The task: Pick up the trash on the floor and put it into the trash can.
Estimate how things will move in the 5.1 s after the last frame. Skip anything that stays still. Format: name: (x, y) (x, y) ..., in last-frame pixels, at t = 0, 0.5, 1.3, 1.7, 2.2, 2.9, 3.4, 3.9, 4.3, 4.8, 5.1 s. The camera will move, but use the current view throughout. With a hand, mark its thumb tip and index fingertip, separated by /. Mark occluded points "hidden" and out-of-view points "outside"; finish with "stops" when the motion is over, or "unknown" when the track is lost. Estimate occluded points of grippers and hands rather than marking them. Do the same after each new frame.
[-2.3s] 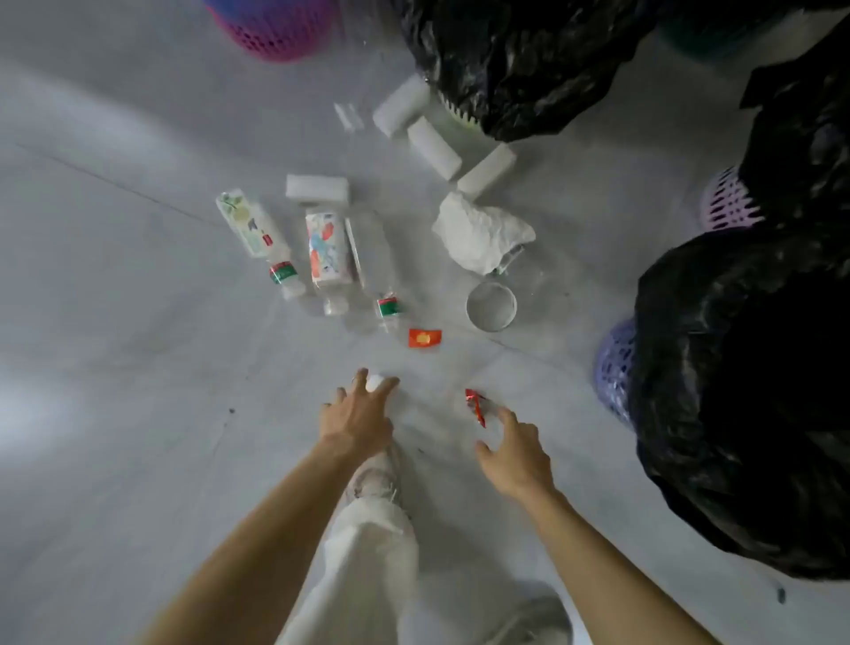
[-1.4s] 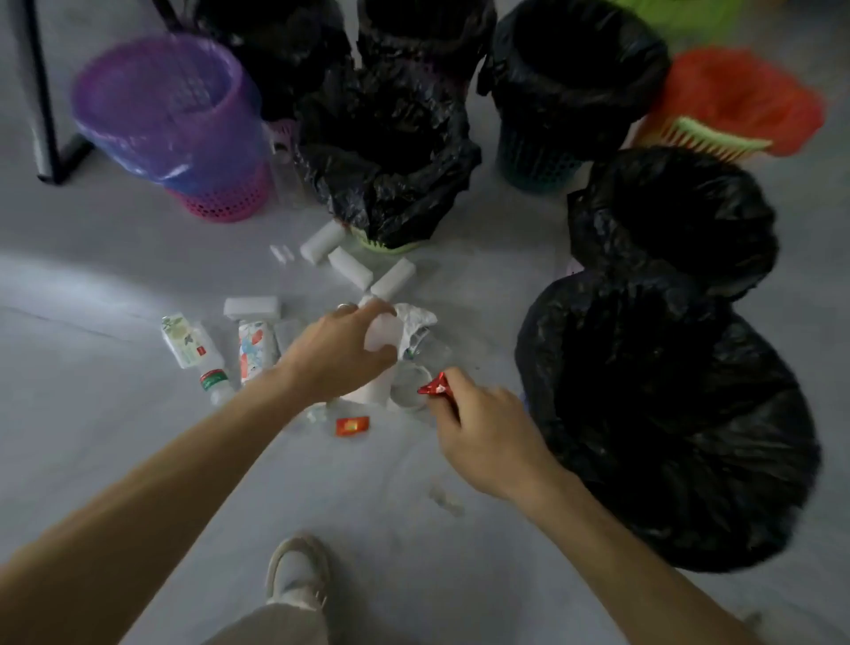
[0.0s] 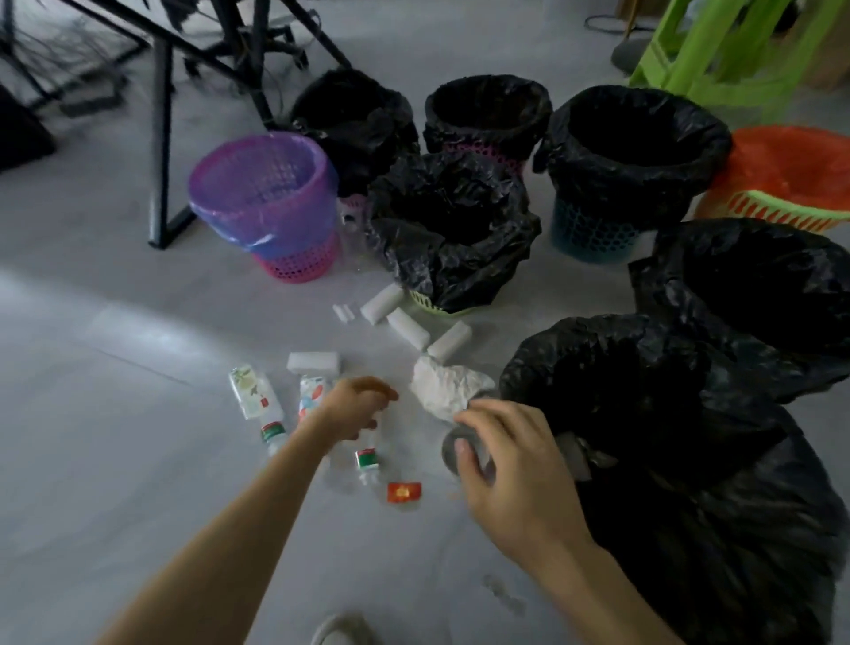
flat orange packet: (404, 492) (404, 492) (349, 467) (540, 395) hidden hidden hidden hidden hidden hidden hidden
roll of tape: (460, 451) (460, 451) (403, 521) (678, 424) hidden hidden hidden hidden hidden hidden hidden
crumpled white tissue: (448, 387) (448, 387) (448, 387) (448, 387) (448, 387) (448, 387) (448, 387) (437, 466) (388, 445) (619, 386) (611, 480)
plastic bottle with blue label: (483, 415) (483, 415) (483, 415) hidden hidden hidden hidden hidden (437, 471) (763, 418) (716, 494)
left hand: (382, 403)/(398, 401) (398, 512)/(413, 473) (342, 470)/(350, 460) (532, 398)/(545, 387) (533, 464)/(534, 393) (419, 403)/(422, 371) (420, 409)/(439, 362) (408, 472)/(431, 439) (370, 453)/(377, 446) (618, 426)/(636, 385) (625, 495)/(659, 451)
right hand: (464, 441)/(458, 415) (441, 504)/(450, 460) (399, 531)/(402, 520) (700, 446)/(674, 432) (662, 539)/(645, 521) (498, 396)/(496, 378) (456, 432)/(473, 379) (455, 540)/(470, 451) (425, 516)/(465, 457) (756, 470)/(807, 413) (793, 520)/(803, 497)

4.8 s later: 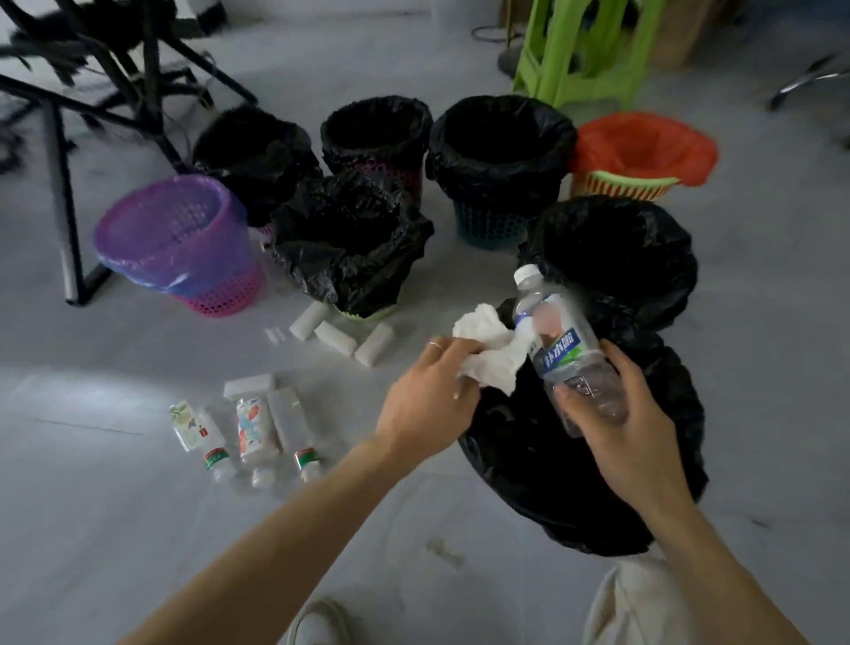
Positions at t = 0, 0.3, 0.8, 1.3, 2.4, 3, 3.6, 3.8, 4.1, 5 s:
crumpled white tissue: (493, 348) (512, 430) (472, 364) (472, 364) (472, 364) (472, 364) (472, 364) (472, 364) (472, 364) hidden
plastic bottle with blue label: (567, 350) (572, 420) hidden hidden hidden hidden hidden hidden hidden hidden
bottle with colorful white label: (256, 435) (256, 435) (256, 435) (256, 435) (256, 435) (245, 370) (405, 254) (422, 288) (440, 300) (428, 331)
clear bottle with green neck band: (292, 428) (292, 428) (292, 428) (292, 428) (292, 428) (269, 332) (456, 225) (479, 271) (487, 291) (463, 352)
left hand: (471, 378)/(482, 343) (501, 434)/(525, 394) (438, 382)/(435, 362) (401, 362)/(397, 337) (256, 455)/(230, 418) (259, 379)/(234, 370) (419, 267)/(387, 223) (433, 321)/(403, 238) (449, 333)/(426, 252) (242, 384)/(248, 371)
right hand: (559, 388)/(595, 339) (620, 425)/(632, 408) (562, 391)/(569, 400) (524, 351)/(528, 359) (270, 458)/(273, 413) (253, 334)/(277, 309) (430, 237)/(458, 219) (456, 281)/(473, 247) (460, 298)/(494, 242) (322, 324)/(320, 310)

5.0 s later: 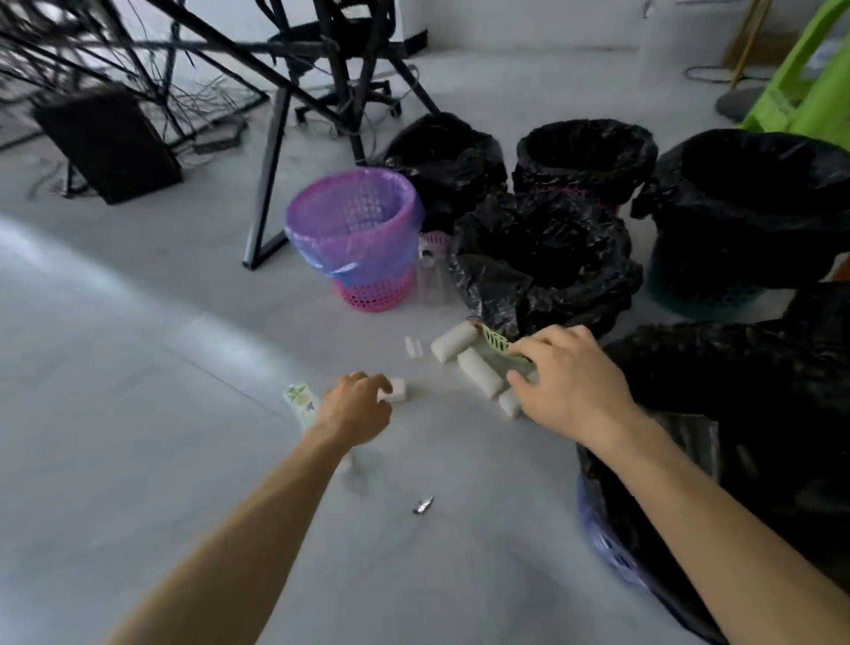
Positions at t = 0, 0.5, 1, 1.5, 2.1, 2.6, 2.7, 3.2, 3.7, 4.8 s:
bottle with colorful white label: (652, 420) (630, 434) (630, 434) (630, 434) (630, 434) hidden hidden hidden hidden hidden
clear bottle with green neck band: (304, 406) (304, 406) (322, 421) (348, 302) (682, 359) (668, 502) stops
white foam block: (394, 390) (394, 390) (394, 390) (394, 390) (394, 390) (394, 390) (394, 390) (394, 390) (394, 390) (381, 448)
white foam block: (511, 400) (511, 400) (511, 400) (511, 400) (511, 400) (511, 400) (511, 400) (511, 400) (511, 400) (464, 444)
left hand: (384, 402)/(391, 388) (333, 464)/(339, 422) (336, 487)/(338, 464) (349, 341)/(324, 335) (666, 286)/(620, 301) (710, 446)/(693, 388) (707, 445)/(696, 373) (543, 330)/(534, 298) (373, 453)/(366, 407) (400, 447)/(387, 406)
right hand: (511, 367)/(507, 347) (428, 514)/(403, 492) (432, 520)/(417, 508) (419, 346)/(417, 342) (764, 336)/(751, 342) (714, 456)/(713, 422) (702, 438)/(703, 397) (642, 320)/(631, 302) (453, 467)/(464, 444) (458, 445)/(491, 427)

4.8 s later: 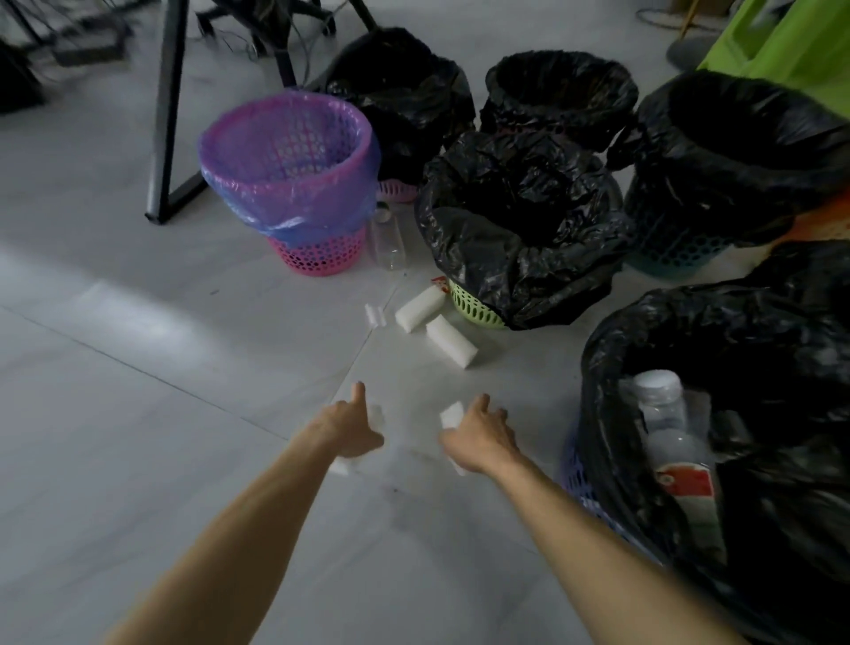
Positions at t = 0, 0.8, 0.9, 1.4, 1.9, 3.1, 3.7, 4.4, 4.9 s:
white foam block: (356, 439) (799, 426) (779, 463) (762, 509) stops
white foam block: (454, 428) (839, 424) outside (829, 487) hidden hidden hidden outside outside
white foam block: (421, 307) (421, 307) (421, 307) (421, 307) (421, 307) (421, 307) (365, 354) (621, 239) (701, 362)
white foam block: (452, 342) (452, 342) (452, 342) (452, 342) (452, 342) (452, 342) (426, 377) (699, 261) (774, 394)
left hand: (378, 435)/(357, 387) outside/(803, 363) (827, 445)/(783, 393) (741, 441)/(716, 419) (598, 208)/(597, 181) (410, 330)/(412, 314) (366, 368)/(359, 352) (631, 217)/(609, 199) (718, 301)/(712, 296)
right hand: (448, 430)/(480, 405) (813, 359)/(844, 371) (804, 394)/(826, 413) (804, 419)/(760, 396) (701, 258)/(668, 235) (433, 376)/(446, 333) (422, 395)/(447, 359) (694, 232)/(713, 265) (760, 311)/(758, 336)

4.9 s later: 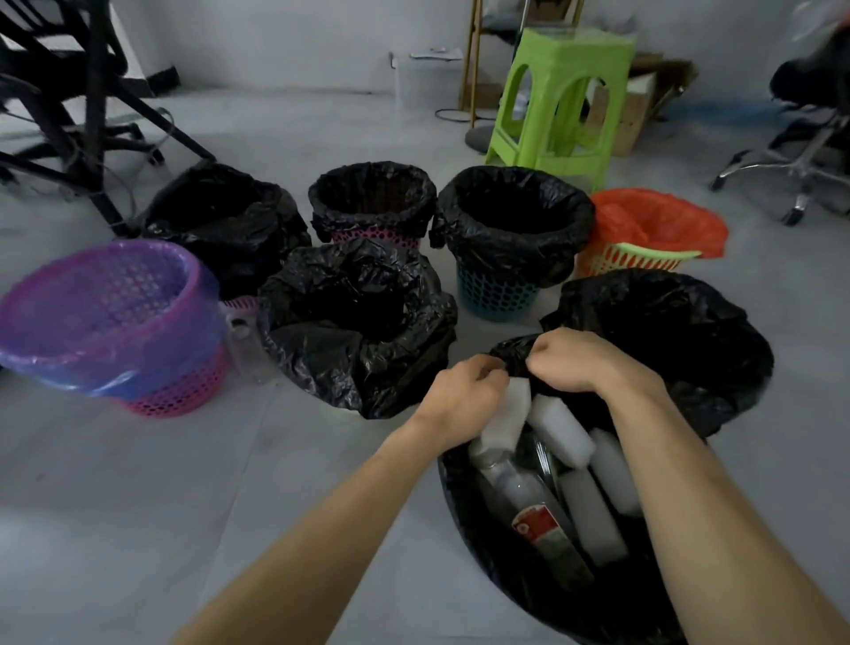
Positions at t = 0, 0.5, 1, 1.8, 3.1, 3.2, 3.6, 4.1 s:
clear bottle with green neck band: (248, 348) (248, 348) (248, 348) (248, 348) (232, 448) (233, 464) (177, 573) (170, 371)
white foam block: (505, 419) (544, 452) hidden hidden hidden hidden hidden hidden
red candy wrapper: (318, 385) (318, 385) (318, 385) (318, 385) (321, 495) (332, 499) (309, 548) (260, 378)
left hand: (500, 367)/(503, 358) (406, 355)/(432, 345) (95, 459)/(124, 444) (235, 423)/(252, 382) (227, 521)/(233, 488) (223, 524)/(209, 505) (158, 634)/(145, 571) (137, 381)/(126, 358)
right hand: (535, 362)/(542, 381) (477, 341)/(462, 341) (249, 474)/(248, 463) (286, 417)/(293, 379) (302, 521)/(310, 491) (316, 530)/(313, 496) (288, 556)/(303, 549) (224, 362)/(240, 393)

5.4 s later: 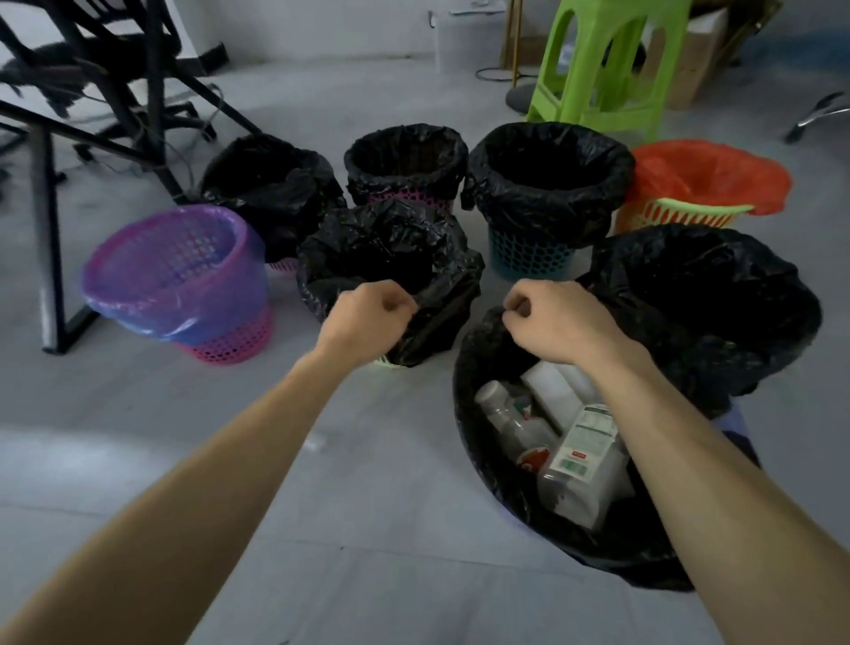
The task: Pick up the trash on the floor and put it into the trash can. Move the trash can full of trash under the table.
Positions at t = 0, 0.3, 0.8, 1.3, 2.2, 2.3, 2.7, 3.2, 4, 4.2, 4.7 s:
clear bottle with green neck band: (521, 432) (521, 432) (521, 432) (521, 432) (521, 432) (521, 432) (521, 432) (521, 432) (416, 398) (419, 398) hidden
clear bottle with green neck band: (584, 461) (584, 461) (584, 461) (584, 461) (584, 461) (584, 461) (584, 461) (584, 461) (443, 459) (423, 470) hidden
white foam block: (551, 395) (551, 395) (551, 395) (551, 395) (551, 395) (551, 395) (551, 395) (551, 395) (470, 398) (480, 418) outside
white foam block: (579, 383) (579, 383) (579, 383) (579, 383) (579, 383) (579, 383) (579, 383) (579, 383) (508, 401) (524, 437) (441, 68)
small white foam scrap: (315, 442) (315, 442) hidden hidden (306, 277) (360, 263) (534, 350) (534, 350) (439, 286) (451, 244) hidden
blue trash can with black bag: (598, 446) (598, 446) (598, 446) (598, 446) (598, 446) (598, 446) (598, 446) (576, 447) (480, 475) (478, 509) (403, 419)
green trash can with black bag: (390, 277) (390, 277) (390, 277) (390, 277) (390, 277) (390, 277) (390, 277) (386, 280) (342, 317) (271, 297) hidden
left hand: (402, 307)/(417, 312) (262, 415)/(268, 414) (292, 467)/(315, 423) (297, 496)/(299, 466) (314, 283)/(320, 265) (359, 265)/(373, 254) (509, 326)/(523, 321) (372, 304)/(351, 330) (303, 370)/(300, 367) (237, 354)/(233, 356) unknown
right hand: (504, 312)/(501, 309) (360, 425)/(360, 416) (365, 535)/(376, 463) (368, 530)/(375, 463) (383, 294)/(395, 273) (442, 266)/(452, 246) (574, 325)/(593, 301) (617, 350)/(638, 323) (565, 402)/(578, 402) (600, 481)/(595, 482) unknown

